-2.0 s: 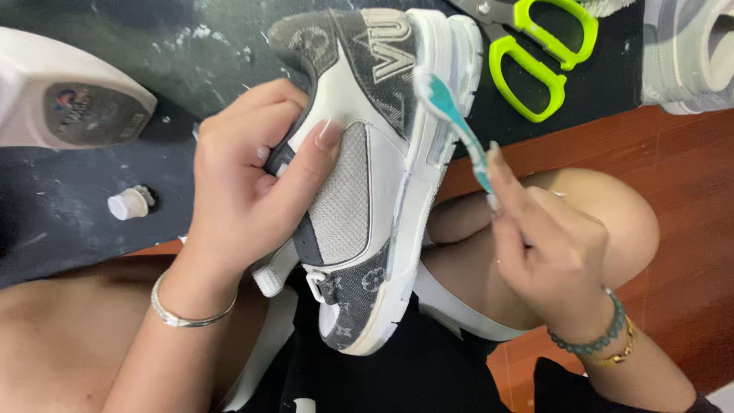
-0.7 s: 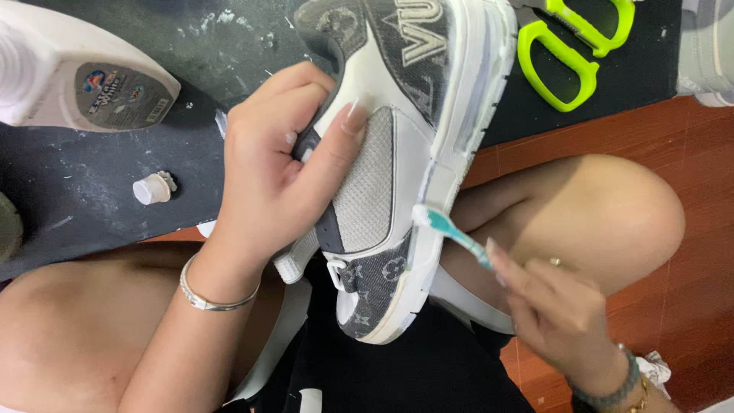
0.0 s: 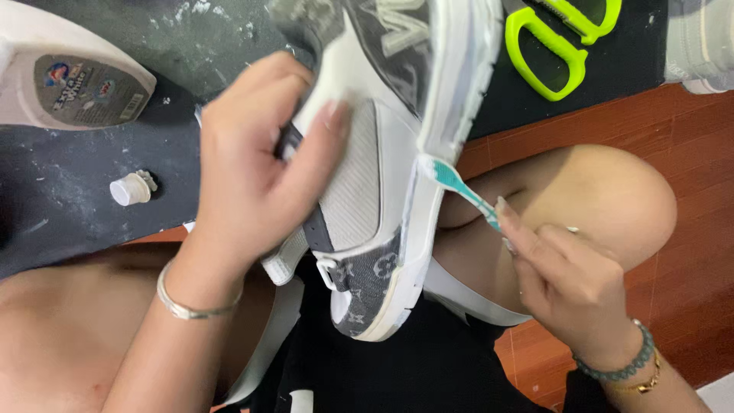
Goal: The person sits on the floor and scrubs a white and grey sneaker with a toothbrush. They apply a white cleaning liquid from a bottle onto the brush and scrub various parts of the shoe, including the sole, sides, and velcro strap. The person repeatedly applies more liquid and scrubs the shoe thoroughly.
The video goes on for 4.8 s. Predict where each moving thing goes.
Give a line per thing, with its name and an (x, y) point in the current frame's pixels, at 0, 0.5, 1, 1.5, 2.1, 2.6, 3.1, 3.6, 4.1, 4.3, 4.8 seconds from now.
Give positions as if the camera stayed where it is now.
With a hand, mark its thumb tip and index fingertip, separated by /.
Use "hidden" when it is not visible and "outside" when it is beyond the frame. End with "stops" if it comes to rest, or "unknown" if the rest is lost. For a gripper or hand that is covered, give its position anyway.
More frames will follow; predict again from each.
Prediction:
white and grey sneaker: (384, 155) (387, 151) (390, 158) (394, 165) (395, 163) (400, 160) (436, 50) (393, 70) (374, 79) stops
teal and white toothbrush: (479, 204) (478, 203) (450, 228) (447, 197) (422, 181) (561, 206) outside (693, 243) (647, 216) (616, 200) (543, 231)
left hand: (346, 106)/(310, 127) (349, 108)/(309, 130) (351, 109)/(318, 131) (265, 150)/(329, 132) (259, 178)/(334, 144) (346, 175)/(347, 170) (685, 270)/(568, 240) (569, 136)/(566, 115) outside outside (144, 85)/outside
right hand: (517, 249)/(503, 213) (521, 246)/(501, 209) (493, 258)/(478, 224) (481, 225)/(469, 183) (457, 229)/(437, 198) (524, 245)/(539, 188) (716, 244)/(719, 218) (709, 251)/(667, 267) (653, 238)/(651, 220) (596, 232)/(636, 185) (502, 280)/(550, 214)

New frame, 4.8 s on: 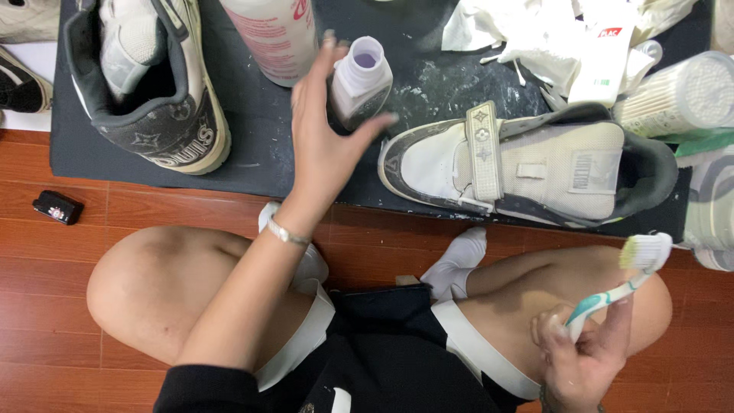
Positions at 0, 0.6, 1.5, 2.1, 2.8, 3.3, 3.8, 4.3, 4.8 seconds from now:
white and grey sneaker: (530, 166) (530, 166) (530, 166) (530, 166) (507, 152) (560, 144) (610, 118) (601, 114) (613, 129)
white and grey sneaker with yellowed sole: (147, 83) (147, 83) (147, 83) (147, 83) (147, 83) (147, 83) (147, 83) (201, 82) (180, 180)
teal and white toothbrush: (602, 298) (521, 268) (608, 313) (715, 303) (664, 101) outside outside outside (525, 125)
small Extra White cleaner bottle: (361, 84) (419, 163) (400, 183) (430, 53) (430, 69) stops
left hand: (380, 118)/(335, 55) (388, 172)/(423, 140) (389, 190)/(391, 146) (431, 82)/(415, 32) (258, 193)/(185, 144) (204, 218)/(173, 173) (193, 136)/(150, 113) (184, 135)/(161, 136) (140, 195)/(134, 192)
right hand: (560, 330)/(609, 286) (570, 322)/(571, 283) (620, 342)/(621, 327) (682, 324)/(652, 323) (582, 160)/(623, 127) (678, 139)/(719, 125) outside/(731, 51) (698, 94)/(724, 65) (433, 158)/(488, 118)

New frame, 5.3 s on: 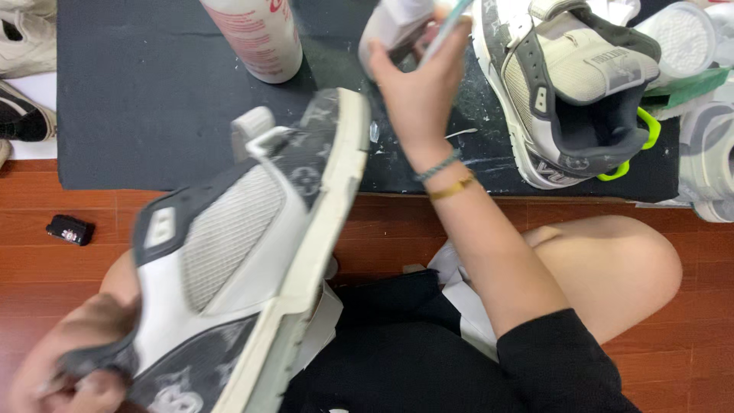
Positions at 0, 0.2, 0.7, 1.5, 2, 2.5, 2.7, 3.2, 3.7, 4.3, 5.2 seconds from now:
white and grey sneaker with yellowed sole: (247, 258) (315, 221) (437, 88) (472, 71) (472, 71) (472, 71) (472, 71) (472, 71) (472, 71) (472, 71) (432, 177)
teal and white toothbrush: (447, 28) (600, 50) outside (716, 222) (584, 200) (559, 212) (549, 222) (568, 246) (562, 243) (540, 246) (527, 176)
small Extra White cleaner bottle: (396, 32) (511, 32) (684, 123) (452, 136) (428, 130) (415, 141) (400, 141) (349, 140) (206, 115) (223, 104) (223, 104)
left hand: (105, 346)/(109, 330) (214, 314)/(213, 305) (435, 208)/(424, 198) (389, 175)/(395, 75) (380, 167)/(398, 77) (354, 153)/(392, 96) (344, 150)/(381, 100) (304, 144)/(319, 82) (258, 145)/(221, 80) (233, 177)/(131, 106) (400, 312)/(380, 305)
right hand: (371, 44)/(438, 6) (471, 69)/(578, 26) (607, 169)/outside (641, 237)/(615, 216) (616, 227)/(634, 208) (591, 237)/(591, 216) (592, 243)/(580, 255) (636, 255)/(624, 293) (590, 252)/(590, 229) (556, 248)/(560, 225) (563, 212)/(558, 174)

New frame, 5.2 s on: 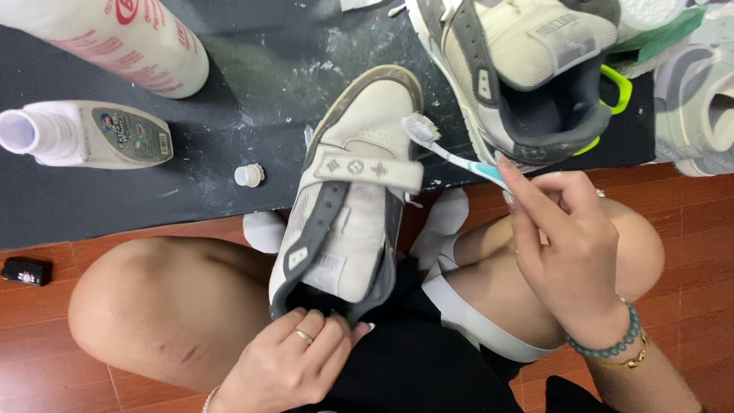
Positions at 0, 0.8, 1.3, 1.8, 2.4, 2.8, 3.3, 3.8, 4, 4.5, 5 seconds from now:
white and grey sneaker with yellowed sole: (350, 201) (346, 182) (345, 186) (344, 185) (338, 182) (340, 180) (346, 188) (350, 191) (324, 168) (331, 178) (327, 181)
teal and white toothbrush: (473, 166) (459, 154) (468, 154) (475, 144) (446, 137) (438, 150) (475, 184) (516, 180) (502, 179) (436, 176) (418, 223)
left hand: (362, 326)/(339, 323) (356, 321)/(338, 323) (350, 325)/(339, 326) (350, 326)/(338, 327) (350, 326)/(338, 321) (352, 326)/(338, 321) (348, 324)/(333, 324) (351, 330)/(325, 330) (330, 342)/(303, 334) (257, 347)/(247, 334) (233, 327)/(238, 326)
right hand: (514, 199)/(501, 162) (512, 191)/(480, 162) (511, 193)/(482, 162) (507, 185)/(482, 159) (496, 165)/(458, 146) (487, 164)/(453, 146) (501, 183)/(502, 183) (514, 193)/(501, 209) (497, 202)/(478, 214) (440, 201)/(432, 201) (430, 229)/(426, 226)

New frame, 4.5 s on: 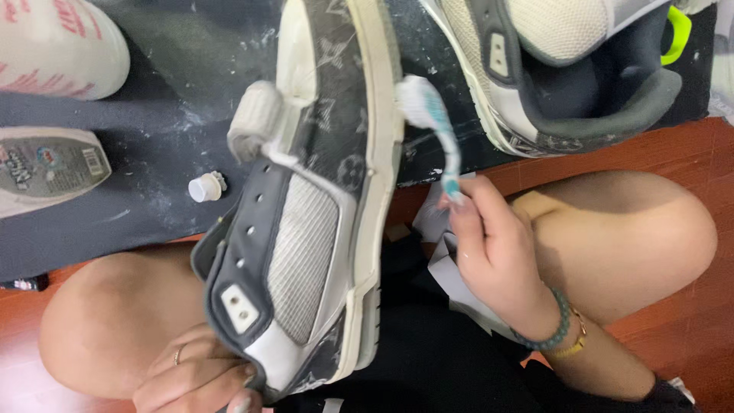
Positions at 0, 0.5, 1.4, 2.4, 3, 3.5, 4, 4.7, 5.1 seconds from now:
white and grey sneaker with yellowed sole: (315, 201) (311, 204) (302, 201) (296, 207) (292, 202) (294, 206) (300, 214) (296, 215) (296, 206)
teal and white toothbrush: (450, 166) (430, 224) (426, 154) (437, 137) (431, 174) (397, 261) (423, 229) (429, 220) (477, 112)
left hand: (256, 386)/(245, 369) (227, 369)/(234, 359) (204, 328)/(212, 334) (188, 325)/(199, 330) (205, 326)/(197, 318) (186, 321)/(195, 353) (187, 325)/(193, 356) (180, 318)/(188, 346) (179, 323)/(182, 327)
right hand: (455, 199)/(445, 198) (445, 231)/(439, 227) (452, 188)/(447, 185) (451, 181)/(448, 179) (455, 205)/(451, 199) (439, 258)/(433, 248) (449, 247)/(446, 236) (453, 239)/(447, 232) (480, 146)/(479, 159)

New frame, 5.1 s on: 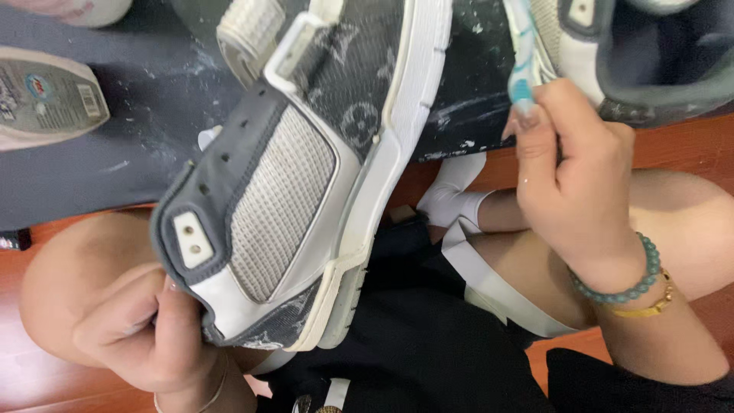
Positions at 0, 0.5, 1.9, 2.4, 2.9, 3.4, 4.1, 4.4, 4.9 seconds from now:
white and grey sneaker with yellowed sole: (310, 172) (315, 167) (316, 170) (333, 169) (341, 171) (369, 189) (409, 198) (417, 204) (357, 157)
teal and white toothbrush: (523, 71) (455, 170) (454, 201) (472, 105) (467, 28) (482, 218) (499, 206) (529, 187) outside
left hand: (182, 284)/(185, 289) (185, 276)/(190, 306) (244, 312)/(240, 286) (258, 313)/(254, 317) (286, 315)/(274, 323) (303, 324)/(282, 343) (346, 313)/(328, 343) (350, 312)/(333, 342) (344, 325)/(335, 360)
right hand: (523, 111)/(518, 127) (479, 186)/(478, 189) (479, 216)/(479, 209) (491, 158)/(499, 164) (494, 104)/(505, 114) (496, 242)/(492, 235) (595, 235)/(582, 182) (576, 214)/(573, 179) (722, 134)/(732, 93)

